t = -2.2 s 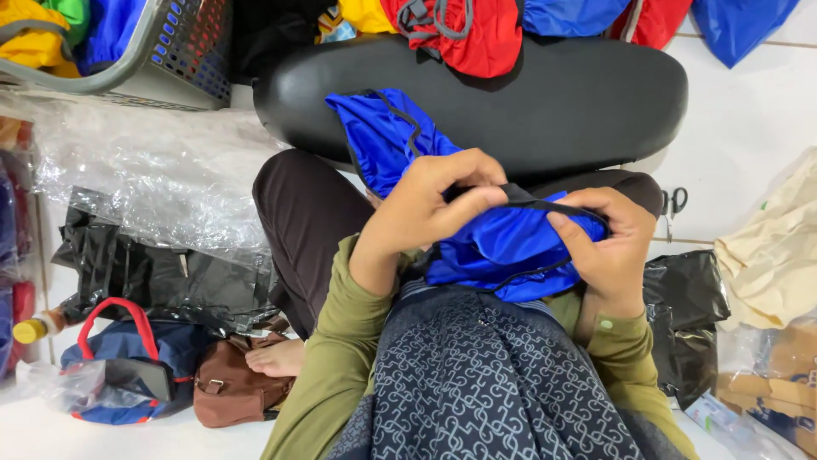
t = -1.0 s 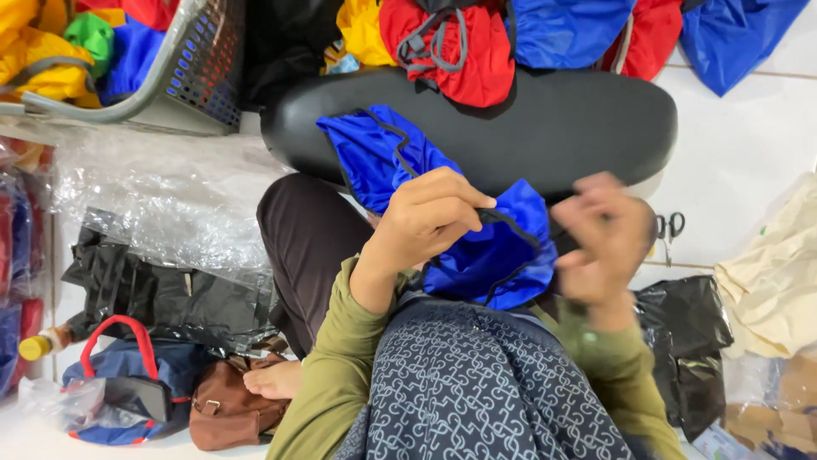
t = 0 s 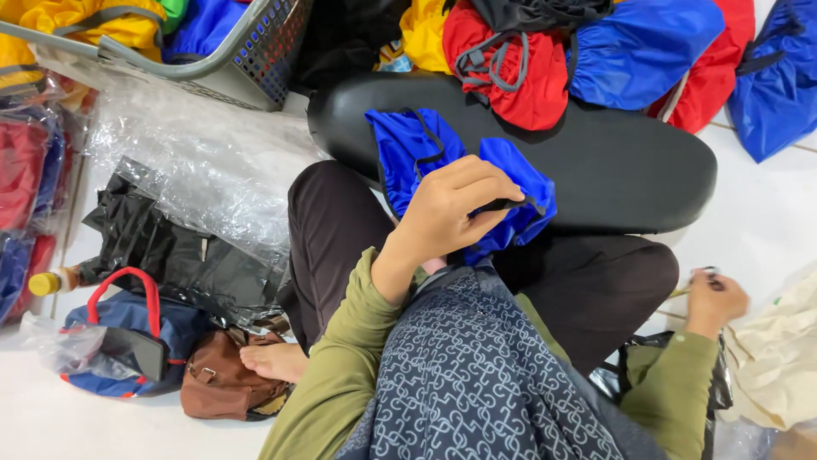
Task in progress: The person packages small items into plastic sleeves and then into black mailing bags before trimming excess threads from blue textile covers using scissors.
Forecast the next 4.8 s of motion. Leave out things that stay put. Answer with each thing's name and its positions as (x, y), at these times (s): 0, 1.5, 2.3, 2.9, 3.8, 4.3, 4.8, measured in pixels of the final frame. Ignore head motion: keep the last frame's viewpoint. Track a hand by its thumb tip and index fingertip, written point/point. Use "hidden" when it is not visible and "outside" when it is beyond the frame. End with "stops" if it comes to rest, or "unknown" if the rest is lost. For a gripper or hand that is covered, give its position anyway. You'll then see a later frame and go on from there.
blue fabric cover with black trim: (440, 160) (445, 169) (466, 234) (437, 221) (481, 170) (480, 175) (492, 190)
black-handled scissors: (709, 280) (530, 273) (567, 248) (489, 204) (546, 257) (541, 266) (539, 272)
left hand: (512, 200)/(517, 199) (505, 225)/(500, 237) (485, 204)/(495, 196) (476, 173)/(448, 192) (487, 206)/(485, 207) (501, 220)/(497, 219) (503, 229)/(501, 227)
right hand: (706, 268)/(701, 283) (529, 286)/(549, 269) (539, 237)/(554, 242) (468, 206)/(491, 190) (505, 244)/(534, 232) (514, 264)/(547, 254) (528, 267)/(549, 260)

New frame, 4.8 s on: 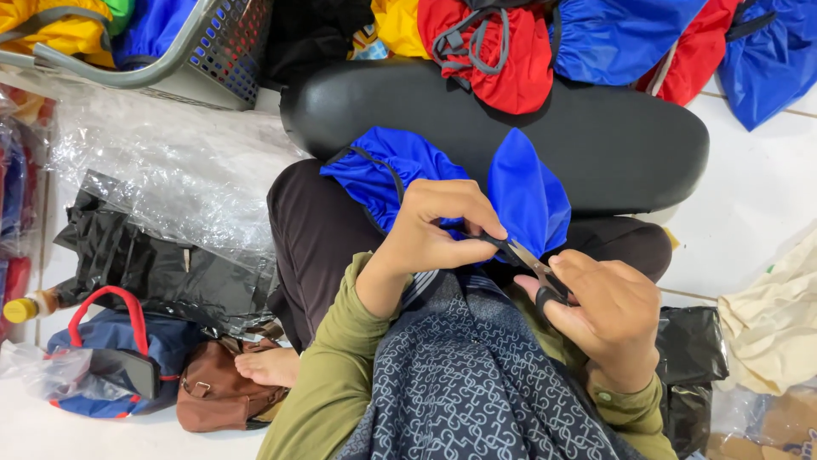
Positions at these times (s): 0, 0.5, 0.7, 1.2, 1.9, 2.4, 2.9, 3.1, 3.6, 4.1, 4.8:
blue fabric cover with black trim: (492, 198) (506, 207) (506, 204) (516, 214) (491, 191) (488, 178) (476, 137) (472, 152) (475, 165) (473, 169) (482, 169)
black-handled scissors: (543, 273) (542, 274) (562, 272) (563, 266) (589, 242) (538, 278) (530, 245) (549, 252) (549, 255) (543, 259) (545, 260)
left hand: (505, 237)/(503, 237) (509, 241)/(504, 229) (512, 244)/(504, 230) (514, 229)/(512, 220) (522, 216)/(520, 238) (502, 185)/(510, 196) (488, 175)/(489, 157) (517, 209)/(514, 184) (528, 225)/(526, 207) (525, 227)/(525, 210) (524, 225)/(515, 212)
right hand: (532, 271)/(554, 264) (534, 270)/(554, 265) (526, 271)/(563, 262) (557, 241)/(569, 242) (569, 229)/(586, 221) (508, 286)/(540, 275) (499, 258)/(535, 243) (518, 251)/(558, 248) (522, 250)/(563, 255) (522, 257)/(555, 261) (515, 256)/(558, 258)

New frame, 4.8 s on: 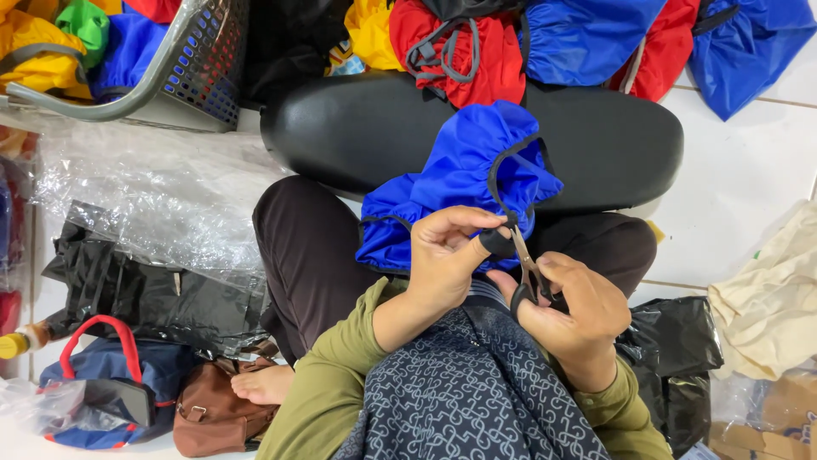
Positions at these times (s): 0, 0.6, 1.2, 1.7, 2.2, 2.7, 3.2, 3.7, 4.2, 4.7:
blue fabric cover with black trim: (460, 179) (457, 183) (457, 180) (460, 182) (460, 182) (464, 182) (504, 235) (507, 187) (521, 178) (528, 158)
black-handled scissors: (527, 266) (527, 264) (526, 264) (530, 265) (535, 263) (584, 266) (648, 222) (679, 121) (678, 128) (745, 105)
red fabric cover with gray trim: (460, 54) (460, 54) (460, 54) (460, 54) (460, 54) (460, 54) (460, 54) (460, 54) outside (429, 10)
left hand: (505, 232)/(495, 220) (509, 236)/(502, 218) (509, 231)/(506, 219) (512, 237)/(507, 221) (516, 239)/(510, 221) (525, 240)/(523, 227) (461, 261)/(466, 235) (403, 153)/(398, 110) (469, 59)/(470, 40) (370, 149)/(388, 142)
right hand: (497, 263)/(540, 263) (495, 271)/(537, 270) (497, 274)/(538, 276) (502, 270)/(540, 270) (508, 268)/(542, 266) (553, 250)/(590, 251) (617, 216)/(657, 210) (655, 138)/(681, 124) (657, 125)/(684, 125) (736, 88)/(743, 89)

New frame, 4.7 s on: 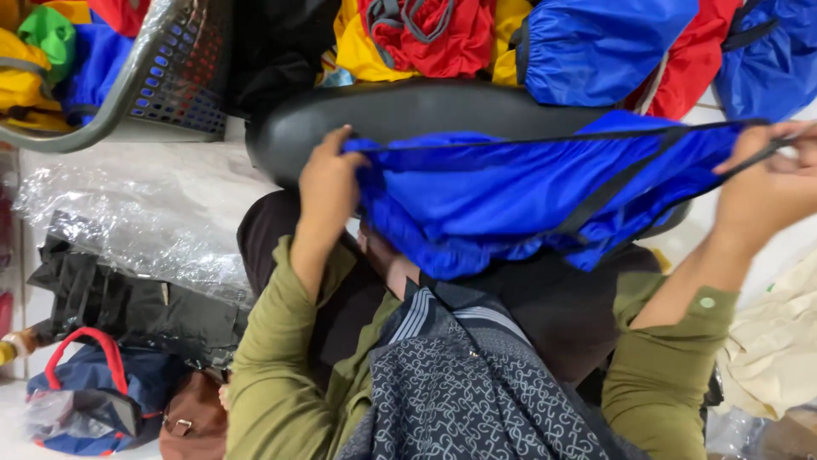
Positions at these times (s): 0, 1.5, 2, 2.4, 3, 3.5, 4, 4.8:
blue fabric cover with black trim: (523, 192) (530, 190) (536, 196) (533, 196) (511, 199) (514, 207) (478, 204) (482, 244)
black-handled scissors: (770, 148) (539, 235) (509, 273) (522, 249) (471, 258) (494, 289) (545, 327) (502, 320)
left hand: (355, 172)/(376, 165) (446, 192)/(455, 191) (448, 213)/(450, 155) (414, 195)/(403, 144) (436, 240)/(407, 145) (486, 242)/(492, 229) (487, 273)/(471, 220) (481, 283)/(485, 251)
right hand: (761, 127)/(769, 129) (505, 241)/(540, 217) (474, 286)/(521, 269) (494, 260)/(533, 249) (441, 258)/(472, 244) (487, 257)/(501, 270) (501, 302)/(539, 295) (512, 285)/(504, 293)

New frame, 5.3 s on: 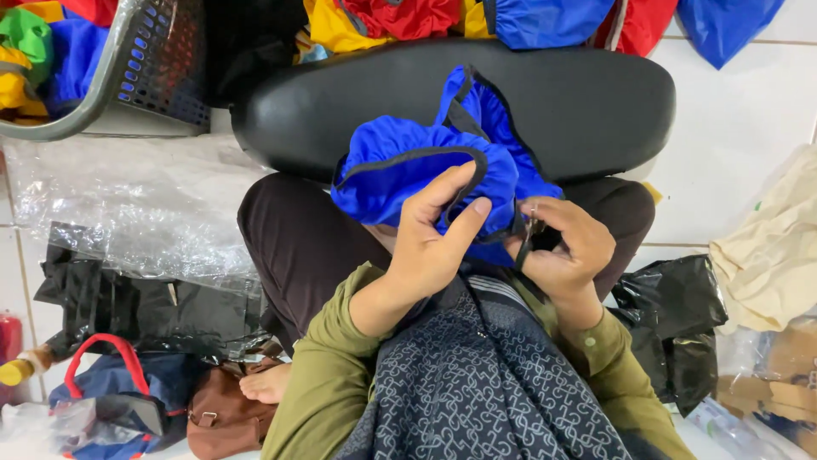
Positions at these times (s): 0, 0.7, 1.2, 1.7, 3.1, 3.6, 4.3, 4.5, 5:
blue fabric cover with black trim: (453, 153) (430, 157) (423, 172) (419, 165) (368, 177) stops
black-handled scissors: (529, 234) (503, 255) (543, 249) (534, 246) (527, 258) (528, 262) (534, 265) (542, 267) (521, 260)
left hand: (482, 204)/(481, 167) (489, 223)/(395, 131) (488, 229)/(381, 147) (488, 230)/(381, 144) (482, 247)/(356, 161) (481, 250)/(372, 143) (479, 248)/(367, 140) (473, 244)/(361, 142) (477, 242)/(357, 145)
right hand: (505, 217)/(525, 213) (495, 232)/(501, 231) (518, 220)/(529, 218) (504, 222)/(522, 223) (544, 258)/(547, 248) (537, 265)/(549, 254) (514, 261)/(544, 252) (496, 269)/(555, 254) (520, 255)/(539, 252)

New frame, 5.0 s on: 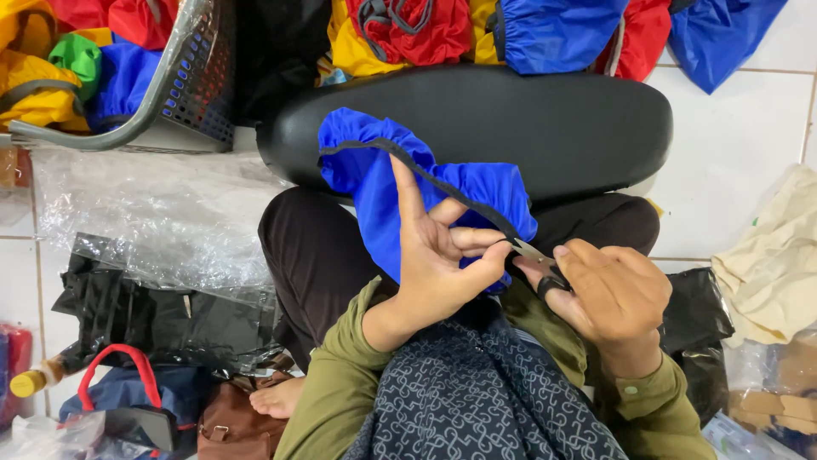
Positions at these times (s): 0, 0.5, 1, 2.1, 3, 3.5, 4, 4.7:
blue fabric cover with black trim: (402, 185) (417, 190) (423, 187) (421, 187) (424, 185) (424, 181) (431, 182) (433, 181)
black-handled scissors: (545, 263) (543, 261) (543, 268) (541, 257) (546, 258) (551, 259) (553, 258) (563, 264)
left hand: (505, 245)/(393, 158) (503, 242)/(389, 174) (507, 246)/(401, 165) (503, 243)/(391, 169) (507, 247)/(399, 173) (512, 247)/(404, 165) (513, 249)/(410, 168) (514, 252)/(410, 162)
right hand: (543, 258)/(562, 255) (515, 264)/(556, 253) (522, 277)/(556, 259) (527, 263)/(554, 246) (524, 261)/(559, 248) (522, 263)/(565, 251) (535, 265)/(568, 252) (521, 275)/(576, 256)

